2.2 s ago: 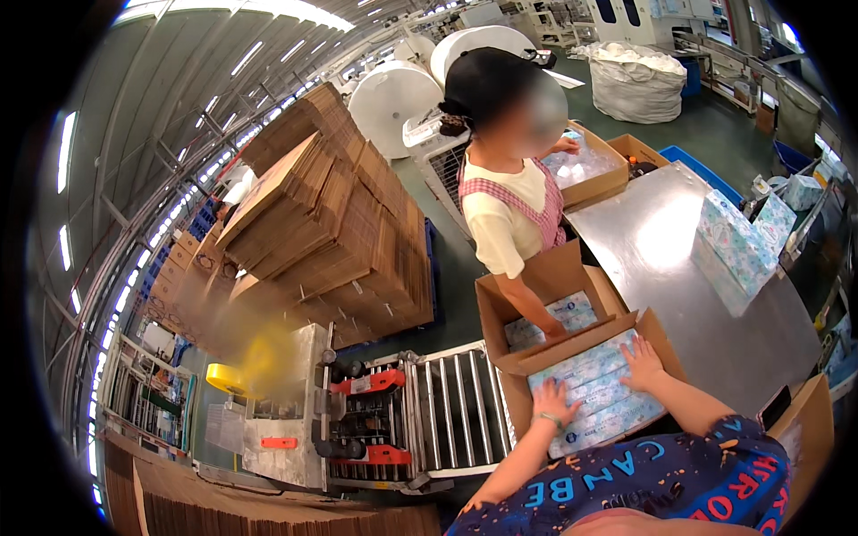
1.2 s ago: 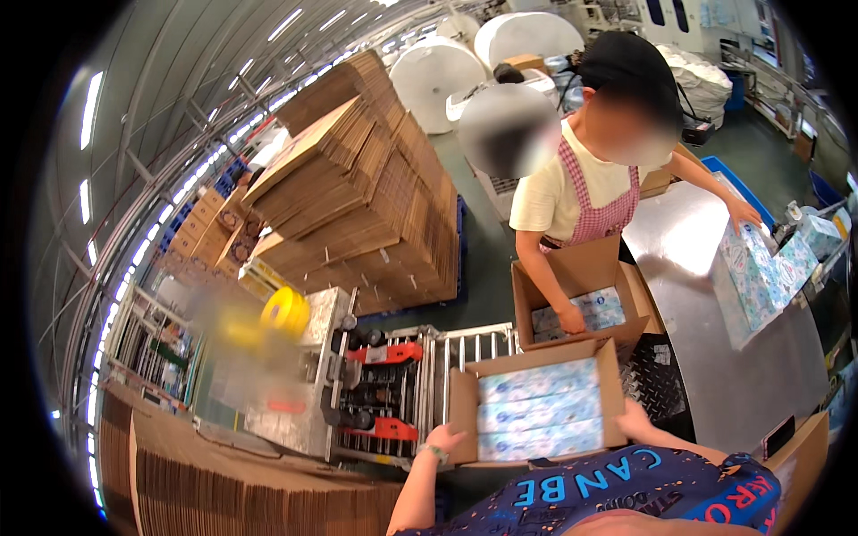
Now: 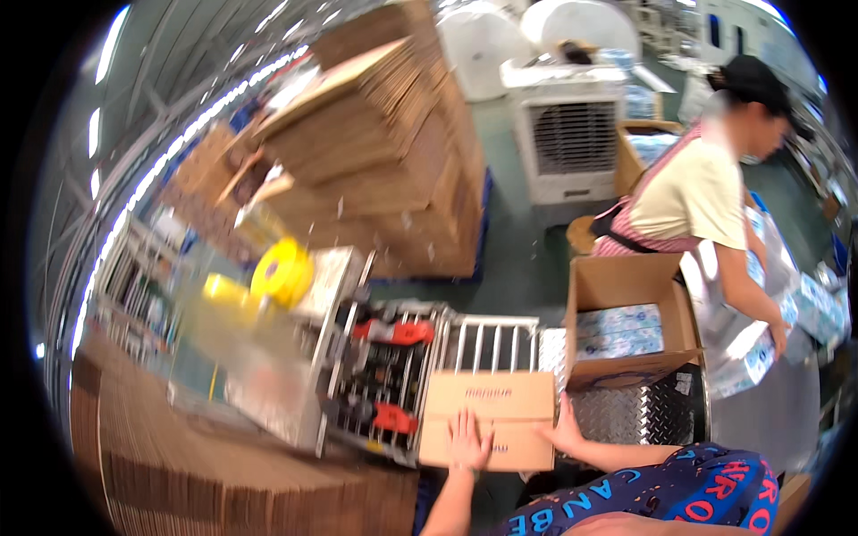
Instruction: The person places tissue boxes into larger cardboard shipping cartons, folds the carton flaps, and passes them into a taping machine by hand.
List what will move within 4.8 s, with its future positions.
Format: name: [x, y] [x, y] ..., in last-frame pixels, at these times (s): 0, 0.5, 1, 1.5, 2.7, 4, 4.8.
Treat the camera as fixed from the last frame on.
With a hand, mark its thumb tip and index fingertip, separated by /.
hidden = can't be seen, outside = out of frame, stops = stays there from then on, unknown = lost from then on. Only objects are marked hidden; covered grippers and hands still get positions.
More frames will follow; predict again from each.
brown cardboard carton: [488, 421] [397, 358] [360, 369] [345, 403] hidden hidden hidden
brown cardboard carton: hidden hidden hidden hidden hidden [671, 434] [683, 447]
left hand: [494, 430]/[471, 408] [440, 375]/[429, 357] [382, 423]/[368, 408] [112, 441]/[100, 425] outside [555, 388]/[539, 390] [631, 502]/[629, 477]
right hand: [541, 418]/[566, 389] [496, 358]/[515, 346] [462, 344]/[466, 350] [547, 422]/[548, 426] [575, 459]/[579, 402] [712, 455]/[713, 456] [681, 419]/[675, 394]

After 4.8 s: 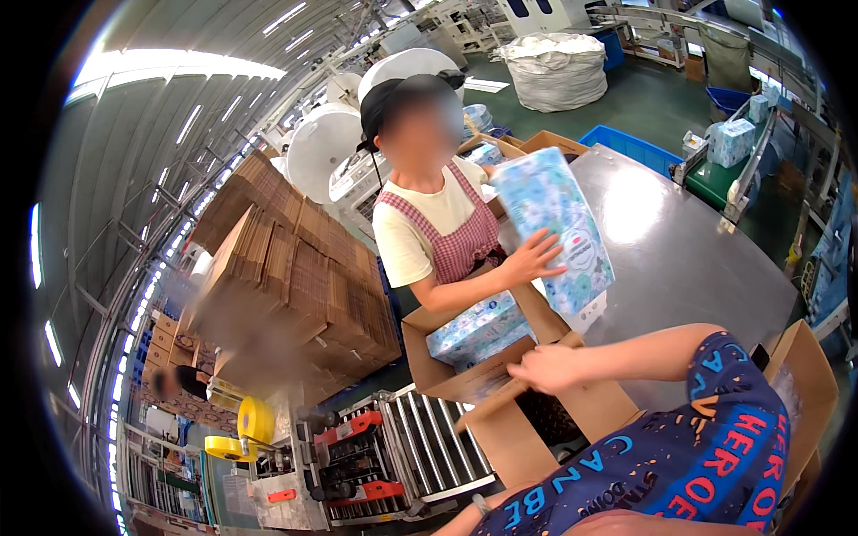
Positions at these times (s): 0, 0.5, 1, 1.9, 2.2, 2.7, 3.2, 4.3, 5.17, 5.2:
brown cardboard carton: [547, 418] [514, 427] [527, 411] [540, 406] [540, 394] [547, 398] stops
blue floral tissue pack: [732, 142] [732, 142] [732, 142] [732, 142] [687, 204] [617, 257] [555, 226] [561, 435] [583, 405] [583, 405]
blue floral tissue pack: hidden hidden hidden [726, 146] [726, 146] [706, 176] [676, 252] [549, 399] [572, 384] [572, 384]
blue floral tissue pack: hidden hidden hidden hidden [748, 106] [748, 106] [748, 106] [748, 106] [676, 205] [671, 207]
left hand: [549, 477]/[547, 455] [479, 446]/[464, 425] [457, 442]/[474, 447] [464, 435]/[437, 421] [531, 383]/[528, 362] [600, 310]/[601, 273] [524, 314]/[481, 279] [550, 462]/[536, 456] [574, 349]/[574, 336] [578, 339]/[578, 323]
right hand: [548, 393]/[534, 376] [541, 361]/[540, 350] [501, 444]/[502, 425] [642, 272]/[637, 247] [671, 225]/[660, 199] [642, 214]/[653, 204] [655, 287]/[663, 280] [546, 416]/[517, 413] [654, 244]/[646, 219] [647, 251]/[638, 224]

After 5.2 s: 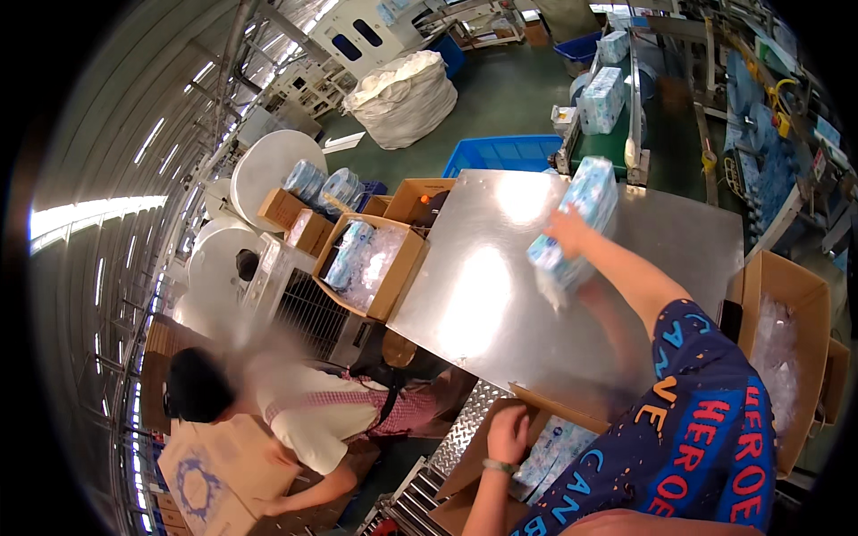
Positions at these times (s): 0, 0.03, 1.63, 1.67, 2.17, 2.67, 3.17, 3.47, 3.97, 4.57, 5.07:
blue floral tissue pack: [574, 221] [569, 231] [517, 497] [518, 495] [543, 485] [561, 476] [566, 460] stops
blue floral tissue pack: [601, 100] [601, 100] [606, 322] [604, 327] [489, 518] [515, 452] [526, 440] stops
small clear plastic packet: hidden hidden hidden hidden hidden hidden hidden hidden [747, 402] [646, 397] [544, 447]
left hand: [528, 418]/[523, 405] [528, 408]/[521, 393] [544, 490]/[513, 460] [553, 486]/[526, 454] [588, 473]/[567, 446] [556, 471]/[539, 460] [545, 457]/[532, 441] [562, 433]/[553, 414] [550, 444]/[548, 436] [559, 457]/[555, 446] [554, 480]/[548, 467]
right hand: [566, 258]/[545, 235] [561, 272]/[539, 247] [597, 328]/[578, 288] [597, 330]/[574, 292] [541, 494]/[500, 516] [528, 458]/[512, 458] [772, 349]/[784, 349] [745, 390]/[754, 386] [740, 398]/[743, 402] [659, 398]/[659, 411] [550, 438]/[547, 430]

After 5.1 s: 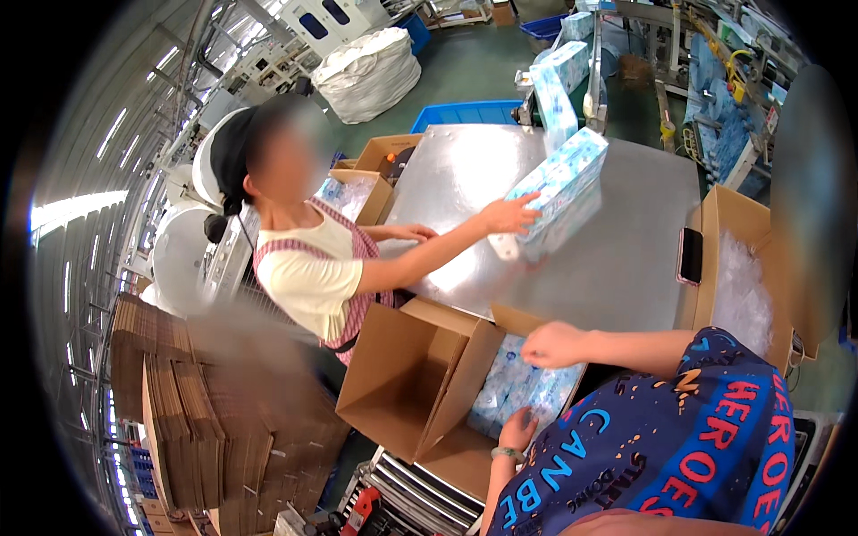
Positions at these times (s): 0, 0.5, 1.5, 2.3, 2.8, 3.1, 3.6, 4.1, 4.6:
brown cardboard carton: [503, 402] [503, 402] [503, 402] [503, 402] [503, 402] [503, 402] [502, 413] [463, 484] [443, 505]
blue floral tissue pack: [556, 184] [556, 184] [530, 229] [502, 405] [529, 410] [529, 417] [532, 416] [532, 416] hidden
blue floral tissue pack: [552, 105] [552, 105] [608, 206] [465, 373] [464, 416] [475, 405] [495, 405] stops
left hand: [537, 418]/[528, 406] [547, 376]/[541, 365] [520, 271]/[490, 229] [509, 429]/[486, 405] [514, 424]/[492, 404] [495, 429]/[459, 426] [473, 467]/[451, 474] [450, 521]/[436, 520] [460, 515]/[422, 504]
right hand: [530, 358]/[526, 351] [549, 169]/[532, 153] [576, 277]/[582, 263] [554, 327]/[551, 281] [493, 394]/[464, 401] [514, 384]/[485, 368] [546, 334]/[537, 321] [505, 439]/[488, 420] [476, 488]/[445, 472]

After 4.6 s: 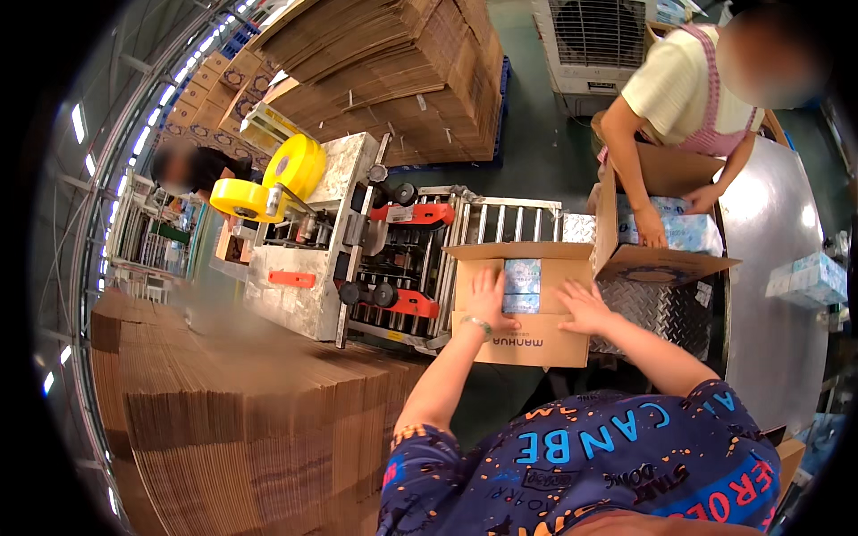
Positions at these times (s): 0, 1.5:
brown cardboard carton: [523, 303] [426, 248]
left hand: [518, 326]/[510, 279] [421, 265]/[415, 245]
right hand: [561, 329]/[562, 286] [486, 233]/[488, 239]

